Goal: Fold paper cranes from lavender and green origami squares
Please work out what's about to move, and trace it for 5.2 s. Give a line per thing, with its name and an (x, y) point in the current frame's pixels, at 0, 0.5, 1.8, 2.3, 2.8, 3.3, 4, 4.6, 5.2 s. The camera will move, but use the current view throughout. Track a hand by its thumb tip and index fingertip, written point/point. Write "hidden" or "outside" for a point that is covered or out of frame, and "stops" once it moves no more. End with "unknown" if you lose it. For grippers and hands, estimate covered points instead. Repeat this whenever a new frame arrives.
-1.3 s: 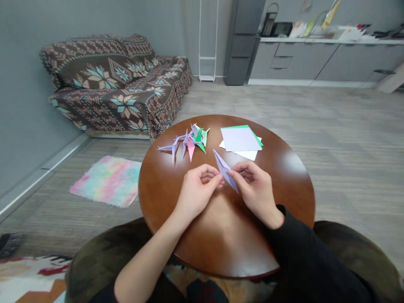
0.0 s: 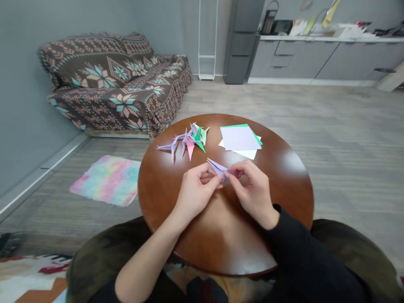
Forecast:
partly folded lavender paper crane: (220, 170) (221, 170) (221, 172) (220, 174) (228, 177) (224, 178) (226, 178) (227, 181) (230, 184)
left hand: (227, 176)/(221, 180) (228, 177)/(222, 181) (222, 173)/(224, 181) (225, 172)/(221, 181) (229, 182)/(232, 166) (228, 178)/(224, 175) (227, 177)/(226, 174) (232, 185)/(224, 176) (233, 189)/(233, 189)
right hand: (231, 173)/(230, 176) (231, 173)/(231, 176) (227, 179)/(226, 182) (231, 186)/(230, 181) (229, 177)/(230, 178) (225, 182)/(227, 178) (225, 175)/(230, 173) (226, 177)/(229, 180) (237, 167)/(237, 174)

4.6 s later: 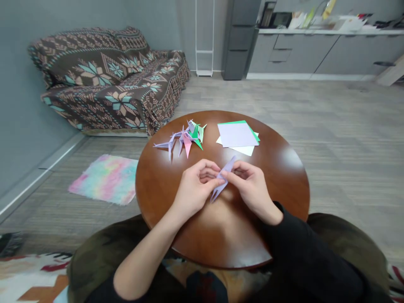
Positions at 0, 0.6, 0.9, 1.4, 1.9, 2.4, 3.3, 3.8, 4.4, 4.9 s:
partly folded lavender paper crane: (223, 178) (226, 180) (222, 175) (218, 169) (221, 174) (217, 176) (220, 176) (216, 183) (224, 180) (218, 185)
left hand: (228, 182)/(219, 173) (229, 185)/(229, 185) (217, 173)/(224, 173) (220, 172)/(209, 164) (223, 175)/(219, 172) (224, 175)/(220, 171) (226, 177)/(217, 168) (224, 175)/(219, 177) (229, 180)/(224, 184) (228, 180)/(222, 183)
right hand: (221, 173)/(225, 176) (232, 164)/(233, 170) (230, 170)/(226, 175) (220, 177)/(223, 175) (221, 176)/(223, 175) (223, 175)/(220, 179) (220, 175)/(221, 175) (220, 177)/(221, 183) (223, 176)/(227, 181) (241, 157)/(239, 165)

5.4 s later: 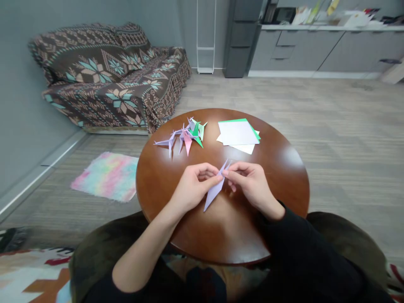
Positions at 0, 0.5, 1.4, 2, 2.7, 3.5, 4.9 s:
partly folded lavender paper crane: (217, 184) (221, 186) (218, 190) (218, 194) (219, 197) (222, 185) (230, 176)
left hand: (227, 178)/(222, 178) (227, 180)/(224, 179) (231, 185)/(221, 186) (232, 185)/(221, 188) (233, 189)/(221, 190) (230, 183)/(223, 181) (229, 189)/(224, 188)
right hand: (221, 174)/(226, 178) (225, 171)/(226, 173) (223, 175)/(227, 175) (235, 160)/(235, 168) (239, 158)/(242, 166) (234, 161)/(233, 168) (233, 165)/(242, 154)

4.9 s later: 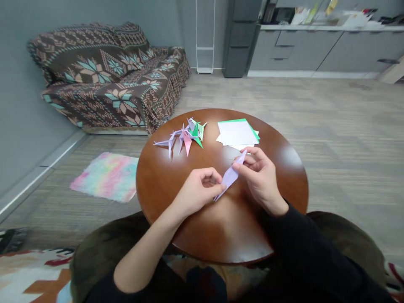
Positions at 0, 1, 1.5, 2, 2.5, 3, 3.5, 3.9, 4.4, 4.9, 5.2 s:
partly folded lavender paper crane: (230, 176) (221, 171) (223, 171) (220, 171) (220, 172) (221, 171) (225, 173) (224, 172) (222, 169) (222, 170) (221, 173)
left hand: (229, 189)/(224, 188) (221, 172)/(216, 168) (223, 175)/(220, 171) (224, 175)/(218, 175) (225, 176)/(213, 173) (223, 175)/(214, 167) (225, 174)/(224, 168) (226, 176)/(223, 172) (227, 177)/(222, 179) (225, 174)/(215, 168) (223, 174)/(213, 169)
right hand: (233, 165)/(242, 154) (221, 176)/(222, 170) (226, 172)/(226, 170) (228, 173)/(222, 177) (222, 175)/(228, 170) (222, 176)/(229, 164) (229, 173)/(226, 171) (227, 175)/(225, 174) (224, 176)/(228, 177) (224, 175)/(233, 171) (224, 174)/(235, 173)

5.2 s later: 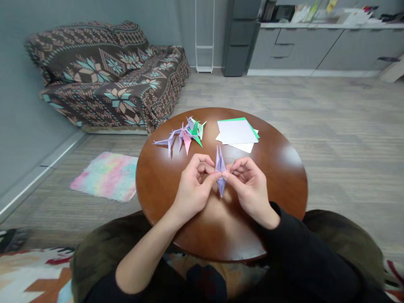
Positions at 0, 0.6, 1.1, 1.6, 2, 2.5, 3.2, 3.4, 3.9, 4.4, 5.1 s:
partly folded lavender paper crane: (220, 172) (222, 166) (223, 169) (224, 172) (223, 176) (224, 178) (221, 178) (220, 178) (222, 182) (220, 187) (223, 197)
left hand: (223, 172)/(213, 167) (225, 174)/(217, 165) (218, 168)/(220, 165) (224, 175)/(216, 167) (226, 175)/(225, 170) (221, 174)/(230, 171) (216, 171)/(226, 167) (216, 172)/(225, 167) (223, 177)/(229, 174) (226, 179)/(230, 181) (232, 188)/(229, 194)
right hand: (223, 173)/(234, 172) (225, 172)/(232, 164) (229, 175)/(225, 170) (228, 172)/(227, 171) (226, 173)/(229, 165) (229, 171)/(229, 171) (229, 178)/(222, 176) (230, 181)/(222, 177) (230, 176)/(224, 176) (224, 176)/(227, 178) (251, 152)/(259, 164)

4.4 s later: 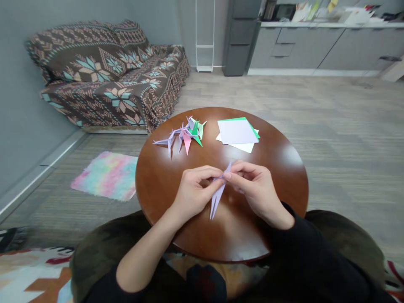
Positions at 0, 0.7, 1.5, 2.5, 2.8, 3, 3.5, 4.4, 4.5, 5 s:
partly folded lavender paper crane: (220, 187) (223, 197) (232, 180) (233, 212) (233, 237) (242, 299) outside outside outside outside
left hand: (226, 179)/(230, 181) (232, 188)/(229, 194) (226, 168)/(222, 161) (240, 205)/(233, 204) (247, 225)/(239, 219) (267, 281)/(244, 261) outside/(250, 273) outside/(255, 275) outside/(263, 279) outside
right hand: (224, 177)/(227, 178) (252, 152)/(260, 164) (232, 181)/(234, 182) (235, 211)/(239, 210) (239, 239)/(245, 239) (271, 288)/(263, 265) outside/(264, 268) (273, 290)/outside (284, 292)/outside outside

